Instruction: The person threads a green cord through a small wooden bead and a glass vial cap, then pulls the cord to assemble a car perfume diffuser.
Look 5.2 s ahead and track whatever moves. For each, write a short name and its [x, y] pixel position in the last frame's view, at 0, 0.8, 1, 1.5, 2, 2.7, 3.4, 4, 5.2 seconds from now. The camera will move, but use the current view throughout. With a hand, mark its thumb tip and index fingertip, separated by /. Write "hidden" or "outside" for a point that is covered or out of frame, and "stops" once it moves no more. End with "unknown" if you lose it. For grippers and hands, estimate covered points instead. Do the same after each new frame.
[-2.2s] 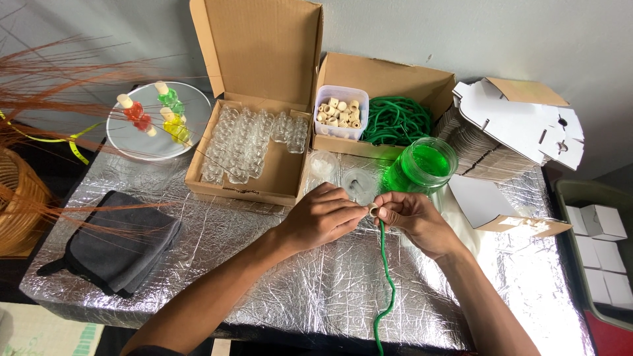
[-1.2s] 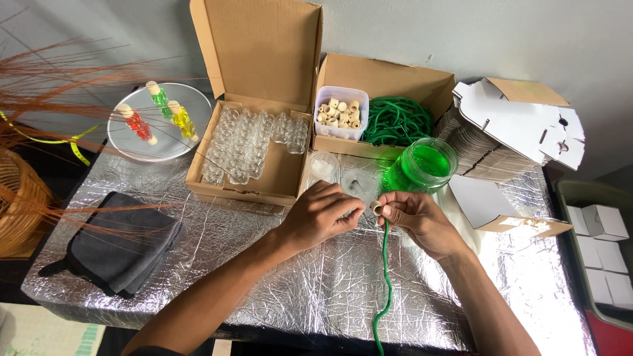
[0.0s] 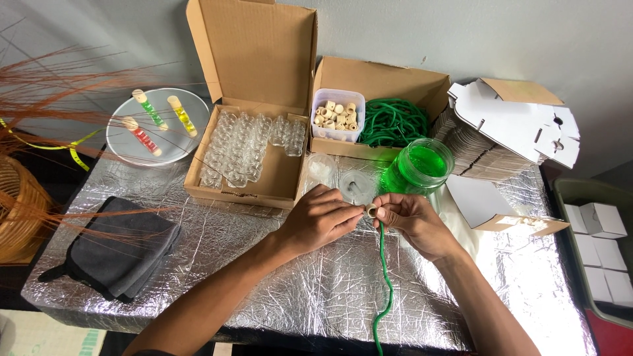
right hand: [375, 211]/[370, 210] [368, 217]/[366, 218] [369, 215]/[367, 217] [369, 214]/[366, 218] [371, 211]/[369, 215] [368, 213]/[363, 217] [370, 214]/[364, 218] [378, 211]/[372, 209] [368, 222]/[370, 214]

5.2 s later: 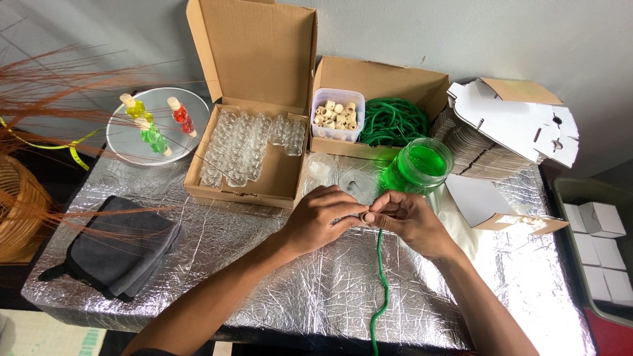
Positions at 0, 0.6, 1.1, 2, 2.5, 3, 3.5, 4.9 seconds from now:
left hand: [361, 220]/[367, 210] [359, 218]/[358, 218] [359, 220]/[361, 217] [362, 231]/[357, 228] [358, 229]/[362, 228] [361, 223]/[364, 226] [362, 218]/[366, 205] [365, 220]/[368, 211]
right hand: [367, 222]/[369, 214] [368, 216]/[366, 215] [369, 214]/[369, 217] [368, 220]/[368, 224] [372, 216]/[369, 222] [372, 216]/[372, 225] [371, 210]/[371, 214] [374, 219]/[372, 200]

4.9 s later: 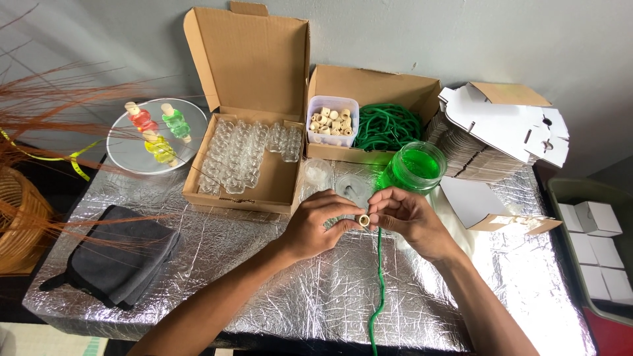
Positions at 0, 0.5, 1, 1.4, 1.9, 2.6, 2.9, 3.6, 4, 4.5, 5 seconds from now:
left hand: [360, 224]/[362, 214] [359, 224]/[358, 218] [357, 217]/[356, 215] [355, 219]/[357, 219] [355, 225]/[357, 219] [353, 219]/[356, 220] [353, 220]/[356, 222] [353, 221]/[354, 223] [360, 222]/[359, 213] [356, 218]/[359, 215] [352, 214]/[355, 215]

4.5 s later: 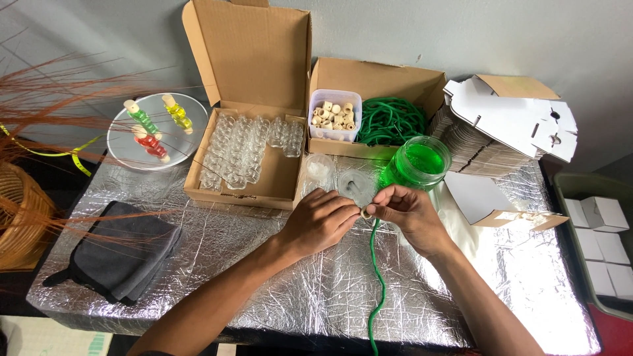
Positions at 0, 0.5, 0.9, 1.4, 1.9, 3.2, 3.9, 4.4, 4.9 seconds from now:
green cord: [383, 282] [378, 280] [377, 282] [372, 280] [365, 279] [368, 281] [382, 286] [372, 284] [371, 283]
small wooden vial cap: [366, 212] [364, 210] [360, 212] [356, 205] [355, 201] [352, 206] [357, 233] [362, 224] [363, 218]
left hand: [357, 215]/[360, 212] [352, 211]/[356, 212] [352, 209]/[356, 204] [360, 216]/[356, 195] [354, 209]/[355, 193] [357, 217]/[353, 206] [357, 242]/[351, 234] [364, 236]/[360, 219] [363, 227]/[363, 211]
right hand: [364, 212]/[371, 202] [364, 210]/[371, 199] [359, 214]/[362, 198] [359, 209]/[363, 189] [362, 224]/[358, 195] [371, 221]/[366, 220] [364, 232]/[362, 247] [369, 218]/[363, 237] [362, 222]/[358, 230]

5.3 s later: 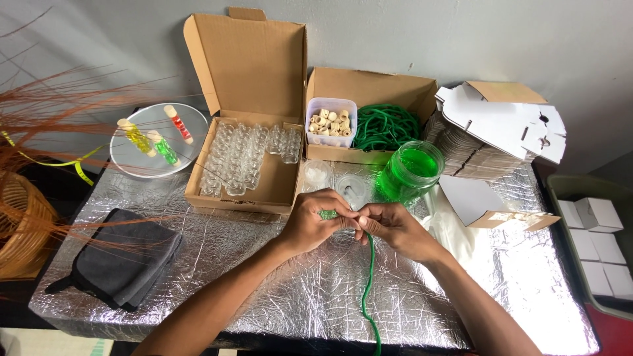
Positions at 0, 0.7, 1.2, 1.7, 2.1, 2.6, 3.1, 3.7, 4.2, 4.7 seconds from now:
green cord: [369, 282] [371, 279] [367, 271] [363, 271] [339, 275] [332, 277] [330, 278] [341, 269] [338, 252] [330, 250]
small wooden vial cap: [359, 220] [359, 222] [360, 217] [356, 220] [350, 226] [347, 233] [349, 238] [354, 242] [353, 242] [347, 239]
left hand: [357, 223]/[354, 220] [351, 206]/[350, 215] [351, 204]/[355, 199] [352, 207]/[356, 205] [356, 210]/[360, 209] [359, 217]/[363, 223] [364, 225]/[364, 232] [361, 233]/[363, 235] stops
right hand: [359, 221]/[353, 234] [360, 223]/[359, 235] [366, 209]/[360, 226] [358, 218]/[353, 235] [359, 214]/[352, 210] [360, 216]/[355, 209] [359, 222]/[356, 224] [380, 212]/[374, 218] [460, 178]/[449, 179] [396, 216]/[390, 209]

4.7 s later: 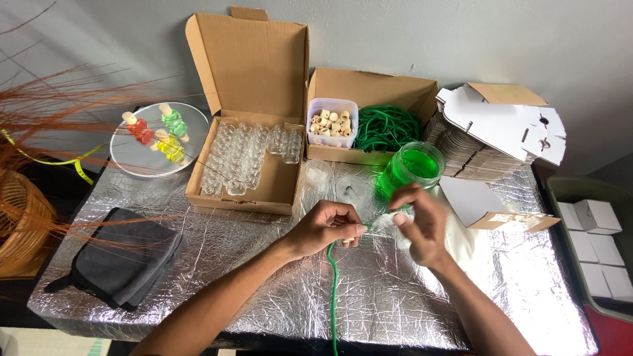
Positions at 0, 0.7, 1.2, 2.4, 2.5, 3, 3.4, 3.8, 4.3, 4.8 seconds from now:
green cord: [330, 249] [334, 250] [344, 232] [345, 203] [346, 203] [322, 186] [332, 193] [340, 200] stops
small wooden vial cap: [348, 238] [352, 239] [350, 232] [345, 208] [345, 208] [323, 190] [332, 198] [344, 205] [348, 207] [346, 201]
left hand: [363, 231]/[361, 237] [364, 235]/[362, 238] [362, 223]/[361, 230] [342, 194]/[347, 201] [341, 194]/[347, 201] [315, 172]/[322, 183] [327, 179]/[333, 188] [339, 198]/[345, 196] [358, 219]/[351, 203] [356, 212]/[348, 196]
right hand: [397, 216]/[391, 208] [360, 241]/[360, 231] [371, 222]/[372, 220] [348, 246]/[333, 256] [349, 245]/[335, 258] [364, 216]/[356, 236] [356, 227]/[351, 248] [353, 232]/[349, 244] [353, 238]/[349, 257] [359, 239]/[358, 259]

